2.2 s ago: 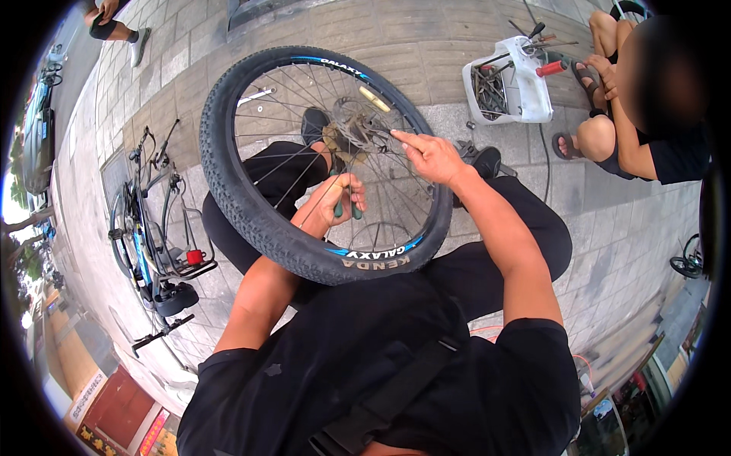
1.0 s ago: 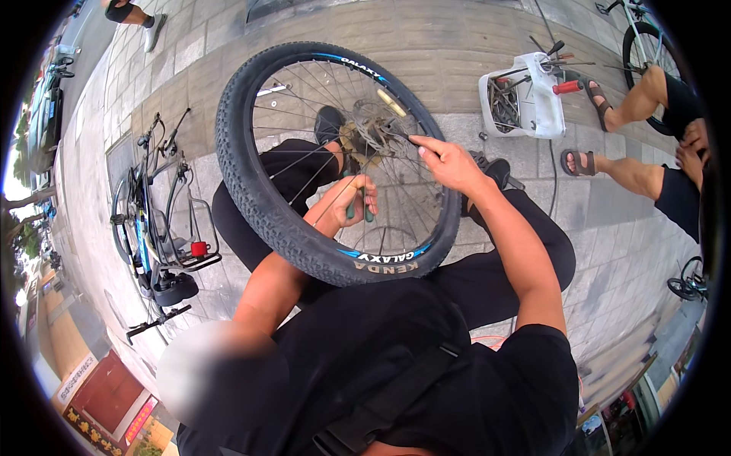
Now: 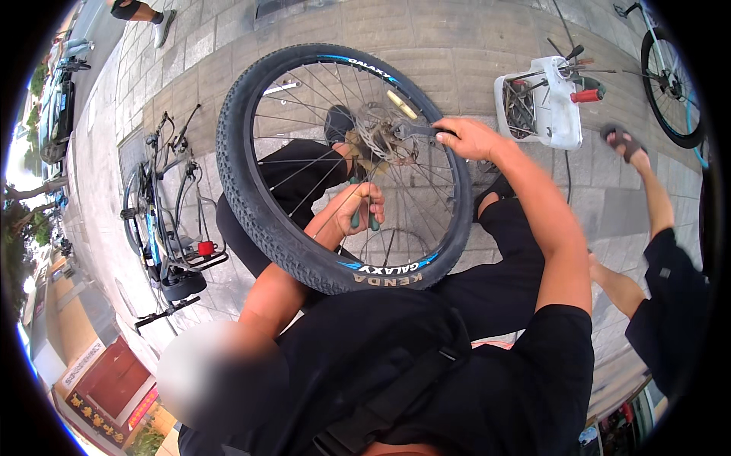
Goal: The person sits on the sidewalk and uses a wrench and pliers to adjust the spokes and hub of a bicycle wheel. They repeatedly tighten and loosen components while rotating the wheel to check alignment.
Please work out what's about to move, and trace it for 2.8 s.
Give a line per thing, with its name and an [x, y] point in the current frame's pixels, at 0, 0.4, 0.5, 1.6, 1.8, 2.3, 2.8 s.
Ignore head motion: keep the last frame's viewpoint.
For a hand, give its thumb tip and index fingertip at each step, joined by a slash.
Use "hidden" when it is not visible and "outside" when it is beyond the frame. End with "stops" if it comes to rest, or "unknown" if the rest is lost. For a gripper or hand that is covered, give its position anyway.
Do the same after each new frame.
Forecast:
bicycle wheel with black knobby tire: [347, 168] [350, 164] [350, 164] [364, 153] [357, 154] [360, 157] [332, 173]
black open-end wrench: [425, 131] [424, 116] [420, 116] [402, 136] [410, 135] [440, 128] [134, 326]
green-handled pliers: [363, 203] [366, 202] [367, 201] [381, 193] [378, 194] hidden hidden
left hand: [378, 193]/[369, 193] [382, 190]/[374, 192] [383, 189]/[375, 192] [393, 200]/[391, 194] [386, 199]/[385, 191] [388, 185]/[396, 188] [410, 194]/[414, 203]
right hand: [441, 136]/[434, 124] [450, 120]/[452, 115] [449, 115]/[452, 113] [431, 146]/[430, 144] [435, 150]/[434, 135] [460, 143]/[466, 138] [215, 380]/[170, 356]

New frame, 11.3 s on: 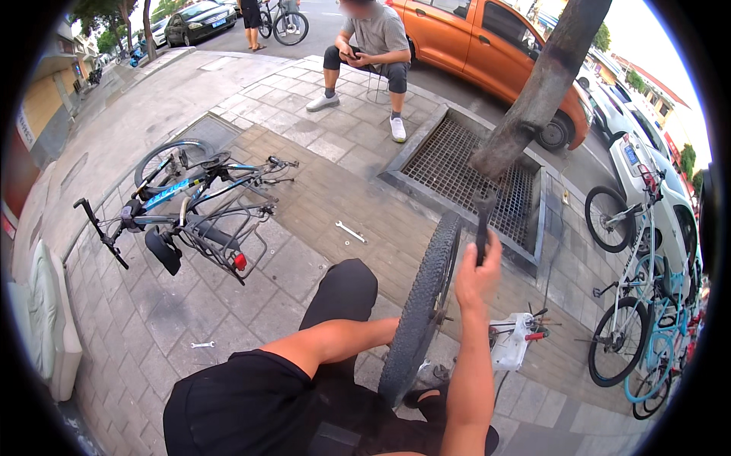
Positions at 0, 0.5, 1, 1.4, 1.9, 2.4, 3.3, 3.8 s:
black open-end wrench: [483, 228] [472, 321] [457, 328] [454, 329] [452, 319] [452, 319] [451, 319] [465, 327]
right hand: [475, 246]/[490, 232] [465, 337]/[476, 327] [458, 344]/[458, 341] [461, 344]/[459, 343] [462, 334]/[460, 336] [445, 355]/[449, 338] [465, 324]/[464, 319] [467, 337]/[469, 337]

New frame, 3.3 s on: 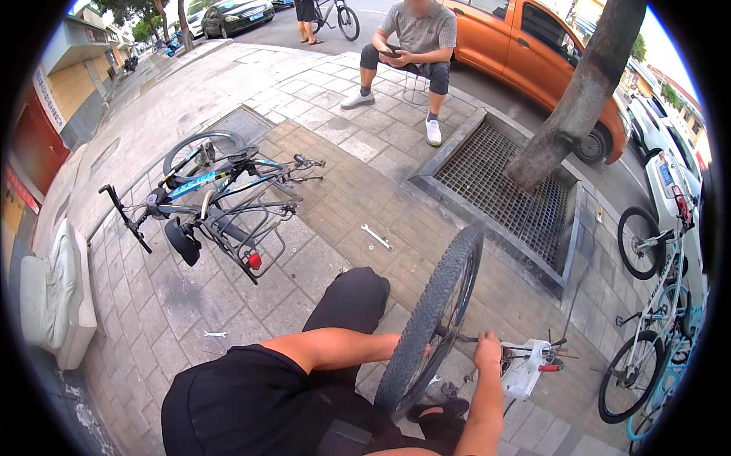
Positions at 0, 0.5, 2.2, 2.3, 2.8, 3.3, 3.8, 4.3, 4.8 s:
black open-end wrench: [467, 339] [480, 348] [430, 389] stops
left hand: [422, 357]/[418, 361] [426, 350]/[431, 357] [429, 350]/[431, 360] [430, 350]/[430, 358] [427, 359]/[424, 358] [436, 347]/[437, 362] [433, 344]/[435, 360] stops
right hand: [481, 345]/[480, 339] [481, 359]/[483, 358] [421, 396]/[419, 395] stops

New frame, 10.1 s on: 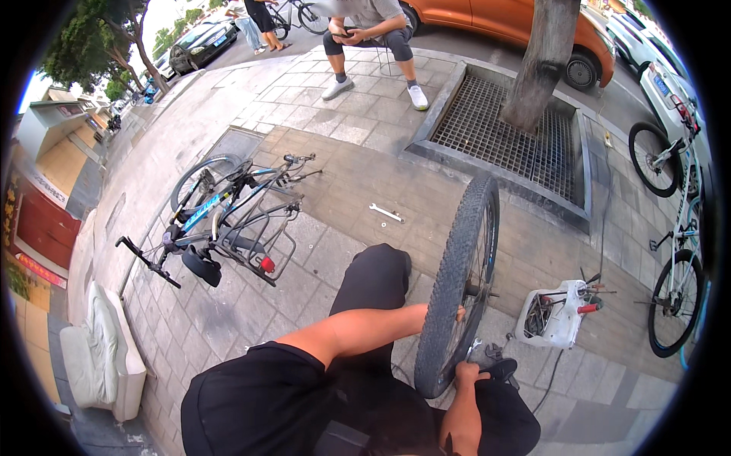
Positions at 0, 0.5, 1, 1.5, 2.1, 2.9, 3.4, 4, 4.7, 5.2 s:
bicycle wheel with black knobby tire: [459, 285] [461, 285] [466, 285] [460, 285] [451, 284] [443, 283] [440, 281] [435, 282] stops
black open-end wrench: [469, 356] [471, 353] [473, 355] [469, 352] [483, 325] [486, 317] [485, 317] [494, 302] [491, 307] [496, 313]
left hand: [461, 317]/[457, 320] [464, 317]/[461, 322] [464, 318]/[461, 324] [461, 314]/[453, 319] [452, 317]/[448, 317] [445, 312]/[440, 315] [448, 310]/[441, 316] [444, 312]/[438, 315] stops
right hand: [464, 363]/[465, 364] [465, 363]/[466, 364] [465, 371]/[469, 369] [460, 364]/[462, 367] [478, 338]/[475, 342] [490, 325]/[481, 330] [489, 324]/[480, 329] [504, 306]/[503, 309] [498, 314]/[495, 319] [489, 306]/[486, 310]

